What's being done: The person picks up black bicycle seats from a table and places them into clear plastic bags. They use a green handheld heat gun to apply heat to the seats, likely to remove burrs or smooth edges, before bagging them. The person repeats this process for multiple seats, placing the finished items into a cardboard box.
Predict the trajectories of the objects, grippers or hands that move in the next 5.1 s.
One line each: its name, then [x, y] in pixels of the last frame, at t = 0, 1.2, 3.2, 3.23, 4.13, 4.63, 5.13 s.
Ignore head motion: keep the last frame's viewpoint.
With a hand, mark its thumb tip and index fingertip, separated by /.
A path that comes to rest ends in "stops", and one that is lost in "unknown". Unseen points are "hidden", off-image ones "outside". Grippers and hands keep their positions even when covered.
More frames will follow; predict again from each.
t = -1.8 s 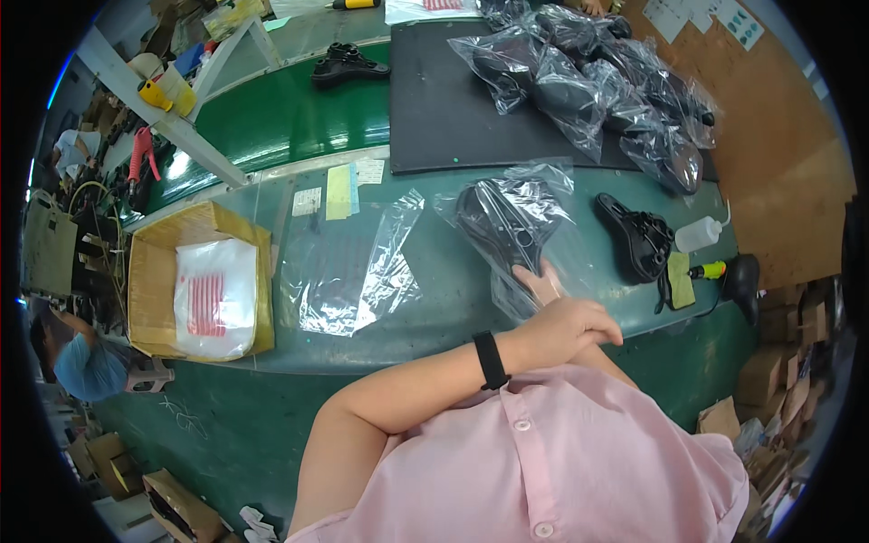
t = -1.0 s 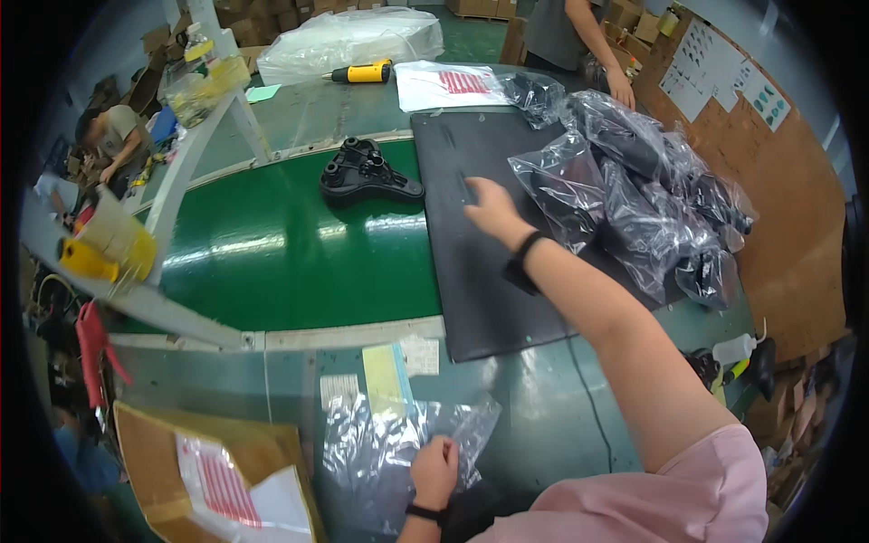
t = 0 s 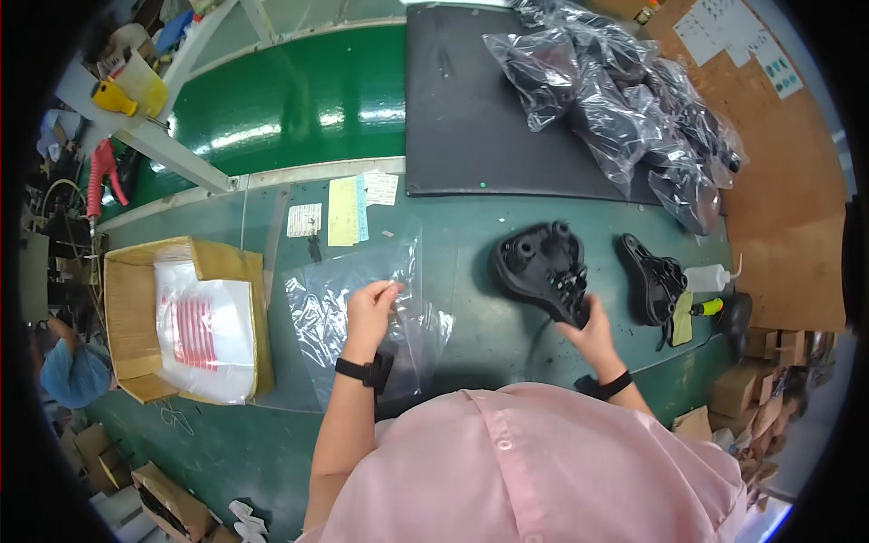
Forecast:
black bicycle seat: [543, 269] [480, 245] [601, 130] stops
clear plastic bag: [364, 319] [414, 339] [602, 135] stops
black bicycle seat: [653, 281] [653, 281] [653, 281] [653, 281] [636, 282] [607, 344] [618, 350]
lime green handheld power tool: [706, 307] [706, 307] [706, 307] [706, 307] [685, 301] [714, 350] [720, 394]
left hand: [395, 289]/[396, 289] [400, 330]/[404, 321] [531, 379]/[543, 354] [525, 381]/[537, 359] [614, 267]/[601, 250] [557, 314]/[582, 298] [590, 317]/[613, 304]
right hand: [555, 326]/[580, 297] [490, 320]/[505, 282] [663, 212]/[651, 199] [655, 247]/[642, 237] [686, 293]/[696, 303] [725, 343]/[719, 332] [732, 397]/[723, 378]

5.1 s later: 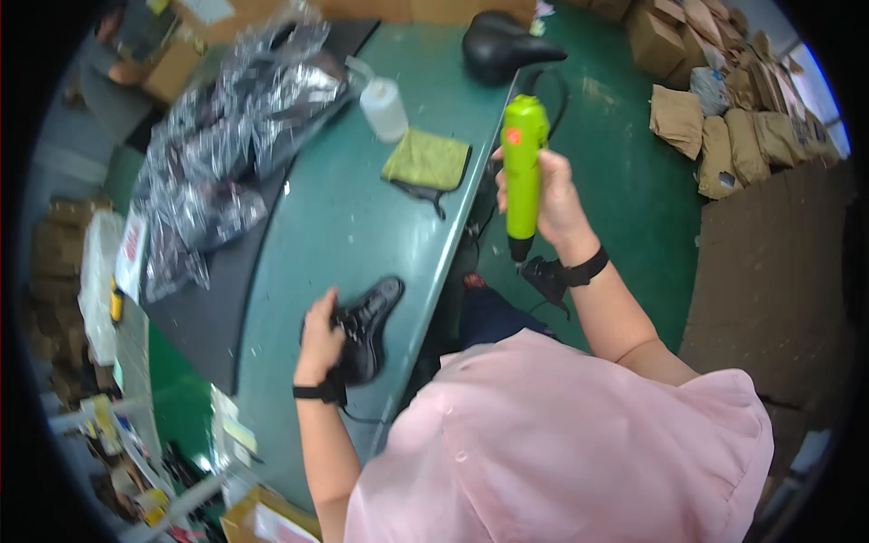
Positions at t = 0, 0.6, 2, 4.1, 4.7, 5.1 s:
black bicycle seat: [360, 330] [346, 329] [344, 335] [363, 296] stops
lime green handheld power tool: [523, 174] [399, 246] [419, 224] [400, 205] stops
left hand: [338, 325]/[338, 290] [375, 324]/[362, 295] [391, 303]/[371, 292] stops
right hand: [544, 147]/[500, 156] [468, 245]/[409, 216] [402, 224]/[408, 220] [392, 310]/[393, 293] [398, 306]/[396, 295] [399, 303]/[394, 290]

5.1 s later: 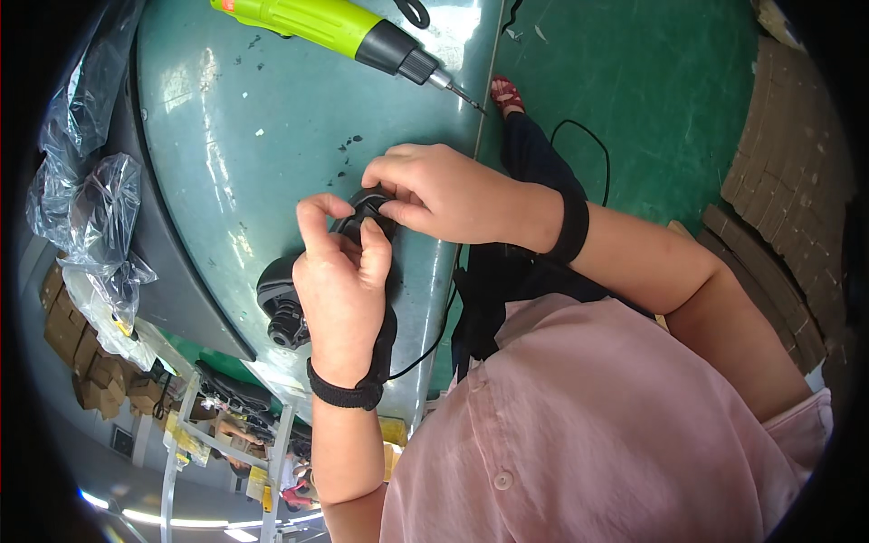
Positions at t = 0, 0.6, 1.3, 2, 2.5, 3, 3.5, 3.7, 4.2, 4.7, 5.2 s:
black bicycle seat: [319, 271] [324, 292] [332, 262] [331, 285] [321, 297] [320, 282] stops
left hand: [371, 224]/[344, 215] [398, 191]/[373, 193] [419, 155]/[371, 144] [401, 178]/[377, 171] [399, 224]/[383, 208] [392, 249]/[360, 218] [383, 235]/[355, 213] [385, 232]/[362, 212] [384, 234]/[360, 211] [381, 230]/[361, 205] [395, 268]/[365, 201]
right hand: [395, 212]/[377, 190] [404, 198]/[396, 186] [400, 138]/[396, 137] [397, 158]/[388, 150] [401, 202]/[392, 182] [394, 221]/[379, 202] [410, 226]/[389, 203] [424, 238]/[393, 207] [411, 231]/[396, 205] [404, 228]/[400, 211] [406, 223]/[402, 209]

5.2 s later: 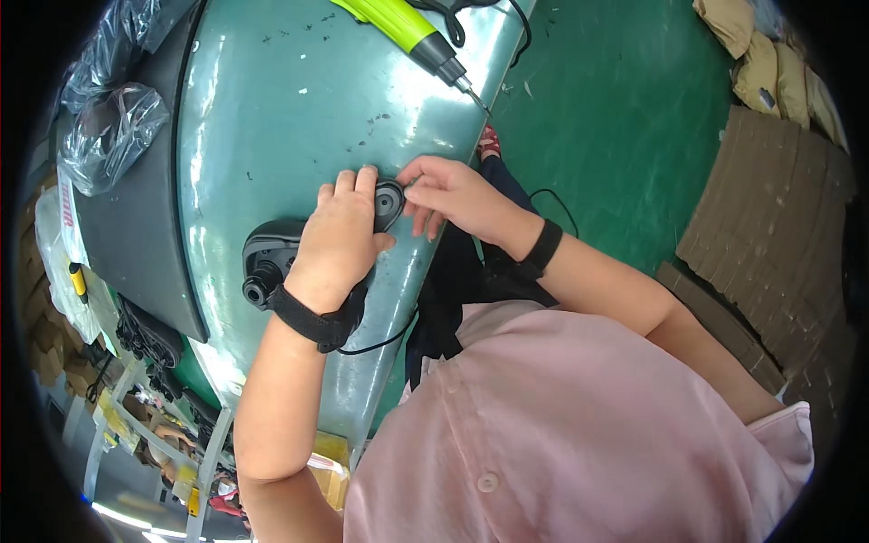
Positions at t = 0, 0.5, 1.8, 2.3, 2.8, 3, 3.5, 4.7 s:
black bicycle seat: [312, 248] [307, 246] [314, 271] [314, 271] [314, 271] [309, 263] [310, 224] [347, 203]
lime green handheld power tool: [403, 27] [403, 27] [605, 101] [706, 321] [698, 179] [548, 72] [440, 158] [434, 168]
left hand: [382, 244]/[371, 176] [377, 211]/[365, 171] [485, 291]/[503, 264] [557, 318]/[529, 288] [577, 302]/[537, 255] [362, 284]/[306, 254] [310, 256]/[327, 222] [433, 237]/[392, 235]
right hand: [405, 198]/[401, 190] [401, 200]/[405, 196] [574, 200]/[523, 19] [747, 403]/[762, 255] [763, 245]/[658, 129] [527, 129]/[468, 69] [432, 208]/[414, 171] [423, 221]/[415, 180]

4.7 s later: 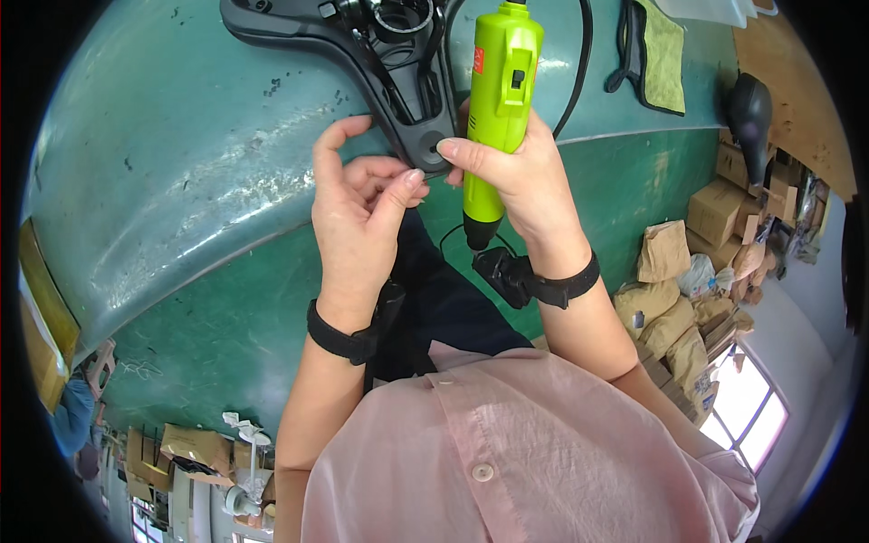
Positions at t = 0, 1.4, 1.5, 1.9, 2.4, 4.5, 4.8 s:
black bicycle seat: [380, 48] [352, 24] [372, 10] [382, 4] [356, 8] [372, 9] [371, 11]
lime green handheld power tool: [497, 122] [473, 118] [484, 115] [501, 133] [631, 302] [518, 288] [558, 271]
left hand: [413, 174]/[366, 127] [390, 107]/[466, 56] [415, 94]/[497, 49] [431, 123]/[476, 92] [417, 122]/[474, 92] [441, 139]/[459, 108] [441, 135]/[453, 111]
right hand: [443, 146]/[464, 109] [411, 156]/[474, 94] [415, 152]/[480, 98] [430, 155]/[500, 113] [626, 322]/[657, 237] [454, 408]/[554, 283] [520, 415]/[601, 262]

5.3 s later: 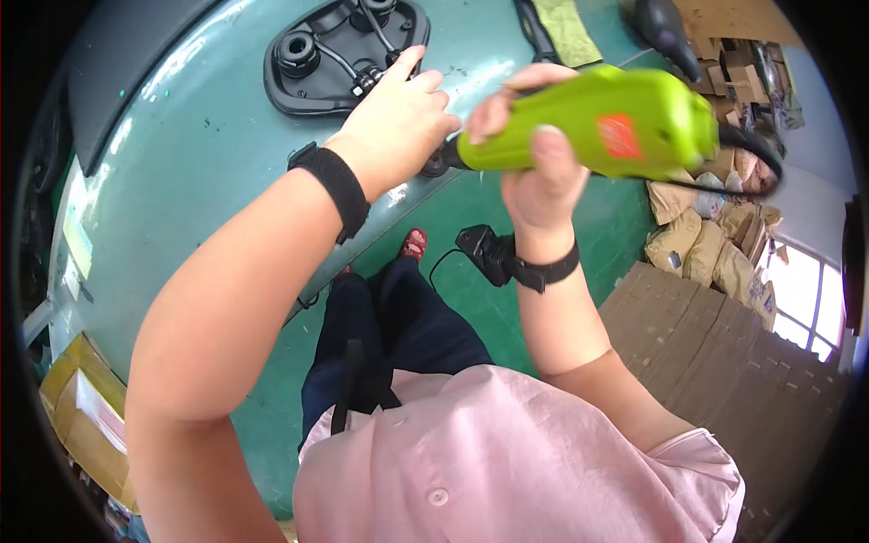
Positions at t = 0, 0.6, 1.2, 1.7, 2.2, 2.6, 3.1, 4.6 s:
black bicycle seat: [360, 71] [368, 64] [368, 64] [299, 20] [98, 252] [143, 233] [170, 232] [239, 122]
lime green handheld power tool: [577, 129] [549, 97] outside stops
bunch of clear bags with red print: [100, 411] [100, 411] [100, 411] [100, 411] [100, 411] [100, 411] [110, 426] [115, 353]
left hand: [420, 146]/[439, 129] [357, 179]/[335, 153] [340, 146]/[325, 148] [228, 184]/[232, 151] [155, 421]/[143, 414] [154, 422]/[139, 411] [160, 427]/[158, 418] [202, 318]/[170, 305]
right hand: [530, 129]/[522, 77] [526, 77]/[530, 71] [453, 50]/[450, 36] [295, 63]/[274, 90] [107, 281]/[124, 291] [182, 308]/[163, 248] [209, 283]/[215, 284] [280, 164]/[277, 159]

